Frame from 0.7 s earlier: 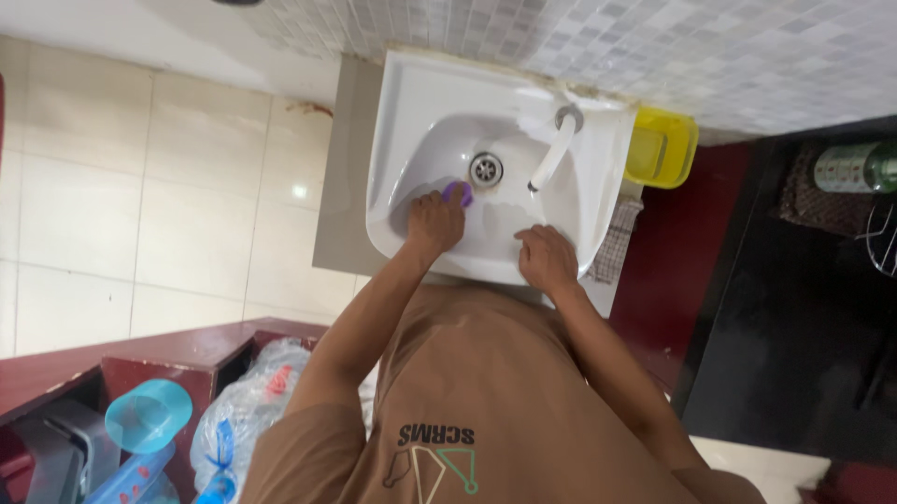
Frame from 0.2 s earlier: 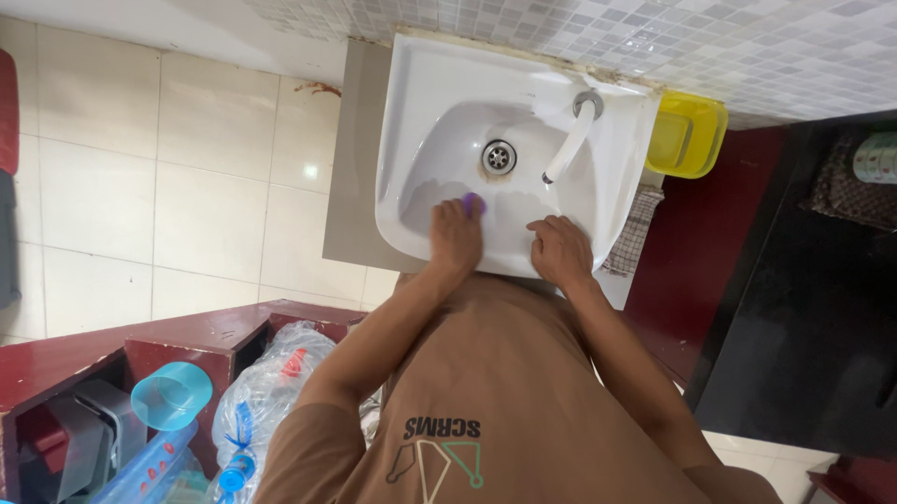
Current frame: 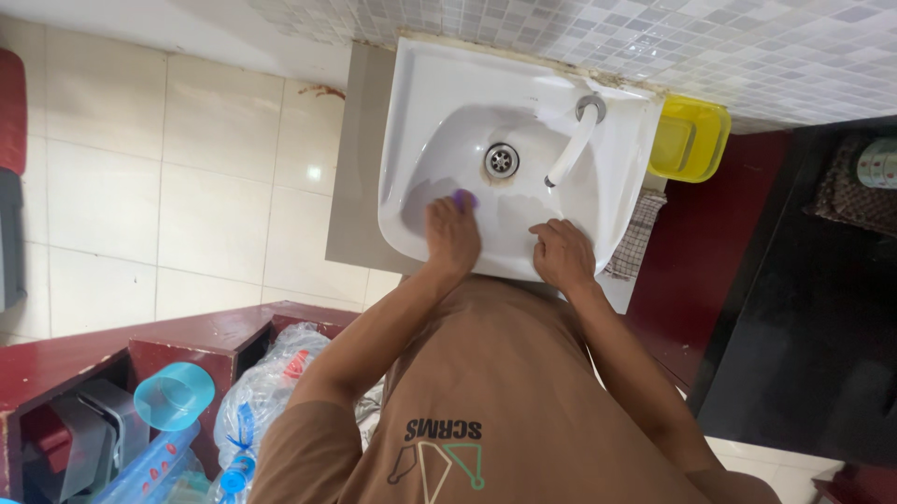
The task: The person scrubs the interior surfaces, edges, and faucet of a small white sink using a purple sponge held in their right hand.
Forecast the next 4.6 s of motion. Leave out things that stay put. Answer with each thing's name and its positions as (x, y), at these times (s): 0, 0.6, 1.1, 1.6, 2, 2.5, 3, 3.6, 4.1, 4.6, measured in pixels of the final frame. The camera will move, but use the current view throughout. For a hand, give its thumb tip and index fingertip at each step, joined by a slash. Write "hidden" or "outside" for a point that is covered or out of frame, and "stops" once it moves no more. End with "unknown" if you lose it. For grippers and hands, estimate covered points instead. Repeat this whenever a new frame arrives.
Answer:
purple scrubbing sponge: (461, 202) (447, 193) (481, 197) (469, 213) (452, 193) (447, 165) (468, 122) (473, 130) (474, 119) (507, 120)
left hand: (465, 219)/(462, 197) (452, 215)/(445, 185) (480, 218)/(478, 191) (461, 233)/(463, 207) (456, 214)/(458, 184) (443, 192)/(451, 157) (452, 152)/(473, 116) (465, 160)/(477, 121) (455, 148)/(480, 107) (503, 144)/(511, 105)
right hand: (544, 241)/(534, 232) (546, 243)/(536, 234) (520, 231)/(509, 209) (523, 231)/(517, 199) (527, 230)/(520, 207) (529, 231)/(521, 210) (527, 229)/(520, 209) stops

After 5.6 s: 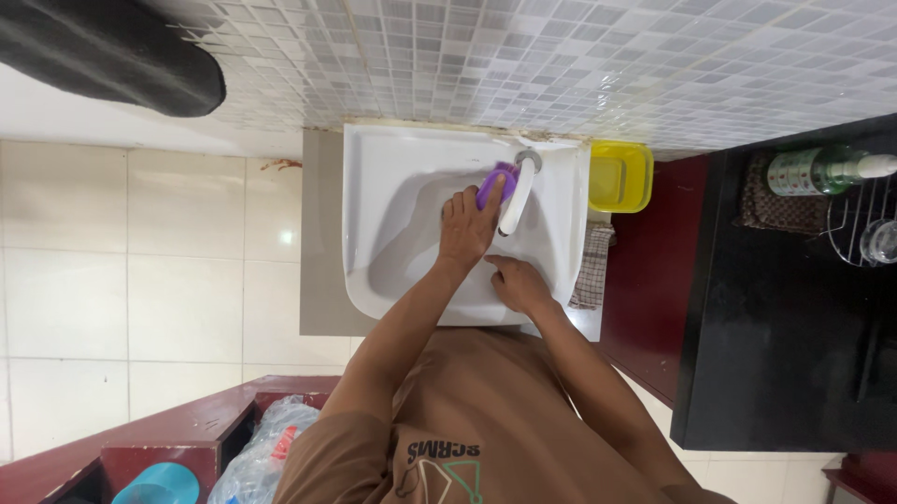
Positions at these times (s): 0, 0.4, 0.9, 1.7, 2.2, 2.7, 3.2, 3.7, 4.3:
purple scrubbing sponge: (496, 185) (501, 204) (513, 224) (534, 269) (529, 292) (426, 278) (484, 299) (506, 291) (576, 196)
left hand: (493, 210)/(499, 177) (496, 234)/(503, 193) (509, 246)/(507, 229) (530, 286)/(535, 245) (527, 307)/(530, 276) (425, 288)/(416, 264) (495, 317)/(481, 280) (466, 266)/(466, 259) (547, 202)/(529, 180)
right hand: (498, 276)/(488, 258) (496, 274)/(500, 274) (508, 289)/(501, 275) (585, 245)/(574, 218) (566, 252)/(555, 234) (568, 255)/(560, 240) (498, 324)/(484, 279) (507, 299)/(498, 277) (561, 212)/(580, 174)

